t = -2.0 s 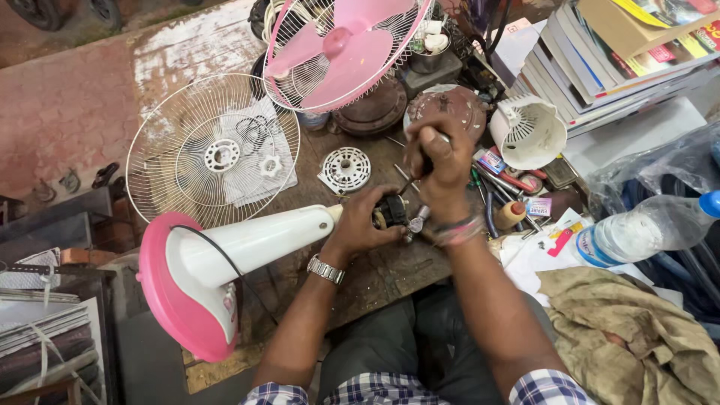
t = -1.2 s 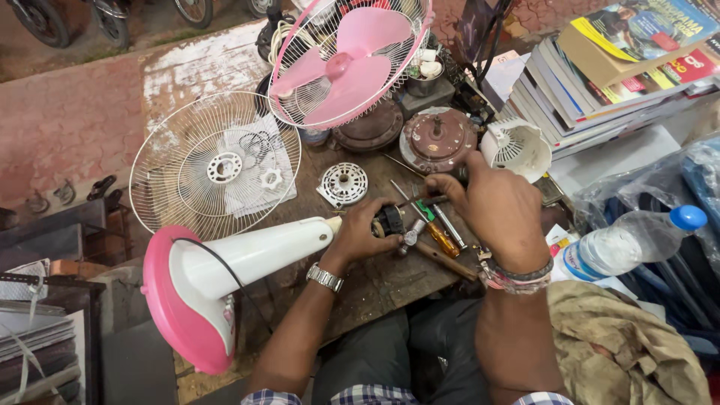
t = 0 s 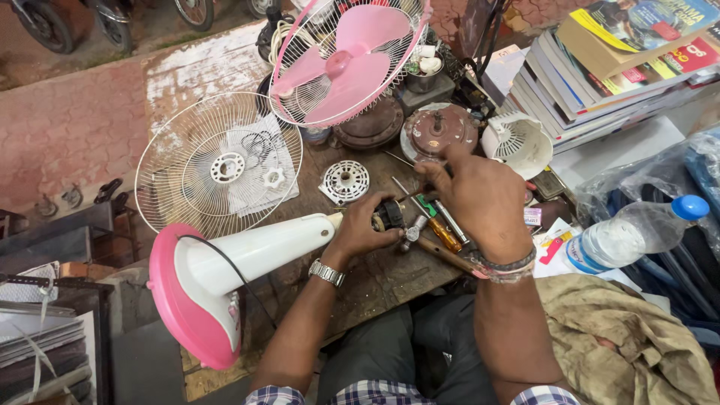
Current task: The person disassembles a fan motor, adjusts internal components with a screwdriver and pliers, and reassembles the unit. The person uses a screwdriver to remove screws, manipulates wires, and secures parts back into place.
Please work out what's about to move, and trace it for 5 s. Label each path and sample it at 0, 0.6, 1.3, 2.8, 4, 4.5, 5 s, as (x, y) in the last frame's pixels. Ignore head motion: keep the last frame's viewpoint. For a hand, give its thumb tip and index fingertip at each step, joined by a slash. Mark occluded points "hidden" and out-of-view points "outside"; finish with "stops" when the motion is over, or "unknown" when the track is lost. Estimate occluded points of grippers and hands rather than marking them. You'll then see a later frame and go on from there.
right hand: (426, 175)/(445, 162) (423, 178)/(423, 134) (430, 164)/(442, 150) (422, 176)/(444, 149) (433, 175)/(452, 146) (436, 178)/(442, 144) (427, 191)/(426, 146)

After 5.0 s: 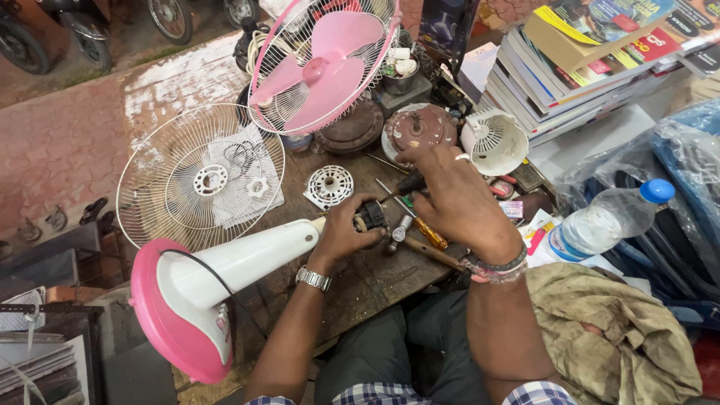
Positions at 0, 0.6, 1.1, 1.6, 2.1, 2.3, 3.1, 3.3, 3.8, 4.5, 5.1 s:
right hand: (405, 192)/(401, 148) (410, 184)/(426, 148) (414, 174)/(430, 158) (408, 183)/(408, 150) (411, 196)/(404, 150) (406, 184)/(426, 150) (407, 183)/(421, 150) (412, 185)/(408, 151) (401, 193)/(403, 144) (407, 176)/(406, 146) (405, 182)/(421, 148)

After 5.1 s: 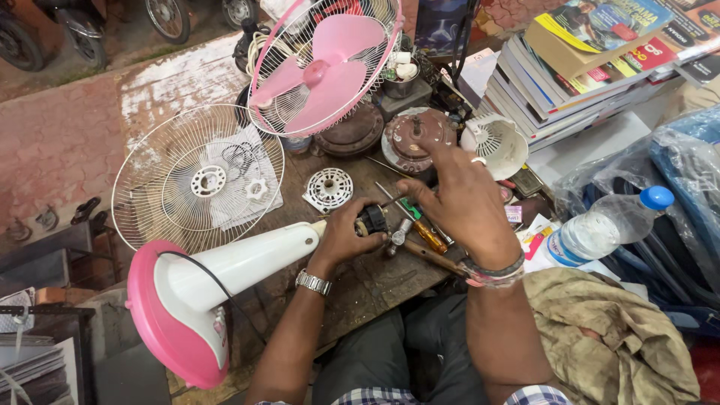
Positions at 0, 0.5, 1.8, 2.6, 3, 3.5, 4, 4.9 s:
black-handled screwdriver: (414, 186) (412, 190) (413, 186) (415, 184) (415, 183) (453, 167) (435, 170) (408, 164)
left hand: (385, 237)/(375, 202) (382, 237)/(375, 203) (382, 237)/(375, 202) (383, 237)/(375, 201) (383, 236)/(374, 201) (383, 238)/(376, 201) (382, 238)/(368, 190) (337, 251)/(324, 220)
right hand: (407, 184)/(423, 151) (413, 179)/(424, 151) (413, 178)/(420, 151) (417, 186)/(419, 149) (420, 189)/(414, 153) (450, 171)/(457, 136) (427, 175)/(433, 135) (405, 173)/(423, 130)

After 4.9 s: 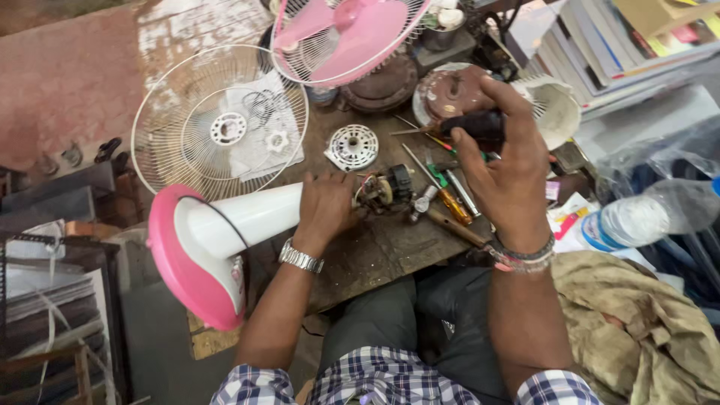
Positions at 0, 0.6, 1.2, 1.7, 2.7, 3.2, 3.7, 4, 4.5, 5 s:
black-handled screwdriver: (461, 127) (424, 147) (413, 146) (421, 144) (443, 133) (437, 140) (433, 145) (442, 138) (440, 149) (425, 159)
left hand: (363, 213)/(353, 180) (365, 217)/(365, 177) (348, 197)/(366, 175) (364, 219)/(363, 178) (370, 208)/(373, 169) (376, 216)/(371, 164) (376, 209)/(368, 179) (370, 215)/(373, 176) (367, 216)/(372, 175) (368, 220)/(369, 171)
right hand: (455, 136)/(486, 87) (416, 153)/(432, 107) (403, 155)/(419, 111) (411, 149)/(427, 106) (436, 138)/(457, 95) (432, 145)/(448, 102) (427, 151)/(444, 108) (434, 146)/(453, 102) (437, 157)/(449, 108) (426, 168)/(429, 125)

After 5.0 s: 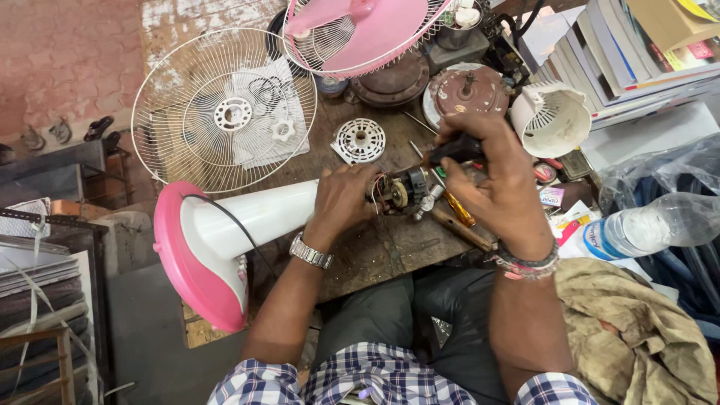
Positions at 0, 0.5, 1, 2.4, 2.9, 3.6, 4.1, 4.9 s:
black-handled screwdriver: (446, 153) (417, 162) (411, 162) (418, 159) (419, 162) (421, 183) (434, 175) (412, 173)
left hand: (373, 211)/(377, 162) (378, 209)/(379, 170) (376, 210)/(382, 174) (375, 212)/(385, 171) (378, 213)/(386, 179) (375, 210)/(372, 192) (376, 209)/(386, 178) (379, 208)/(383, 178)
right hand: (444, 162)/(454, 118) (417, 175)/(407, 135) (400, 163)/(398, 137) (422, 146)/(415, 155) (417, 161)/(407, 163) (395, 181)/(400, 175) (412, 196)/(421, 153) (402, 184)/(396, 139)

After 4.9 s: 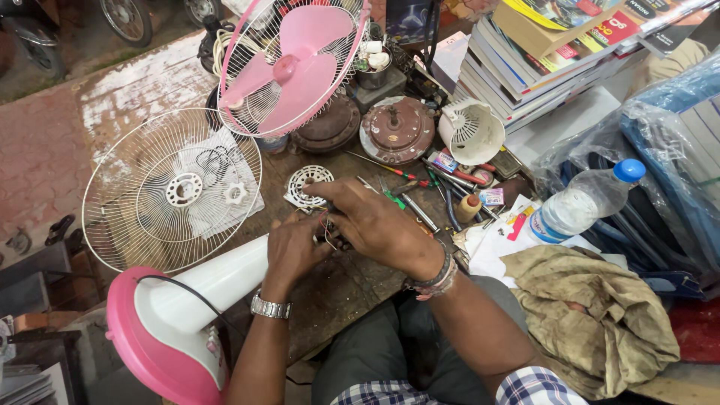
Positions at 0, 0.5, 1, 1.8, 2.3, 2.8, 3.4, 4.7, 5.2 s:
black-handled screwdriver: (336, 209) (353, 181) (347, 189) (340, 192) (344, 194) (351, 202) (345, 202) (331, 191) (345, 197)
left hand: (331, 246)/(329, 218) (329, 243)/(329, 210) (331, 246)/(327, 211) (329, 247)/(327, 214) (332, 243)/(327, 212) (334, 245)/(330, 213) (334, 246)/(333, 213) (331, 242)/(324, 210) (329, 242)/(325, 204)
right hand: (333, 221)/(313, 183) (346, 197)/(344, 151) (343, 202)/(338, 158) (337, 203)/(334, 166) (326, 204)/(331, 163) (362, 190)/(350, 190) (341, 190)/(330, 201) (322, 203)/(320, 169) (325, 198)/(327, 168)

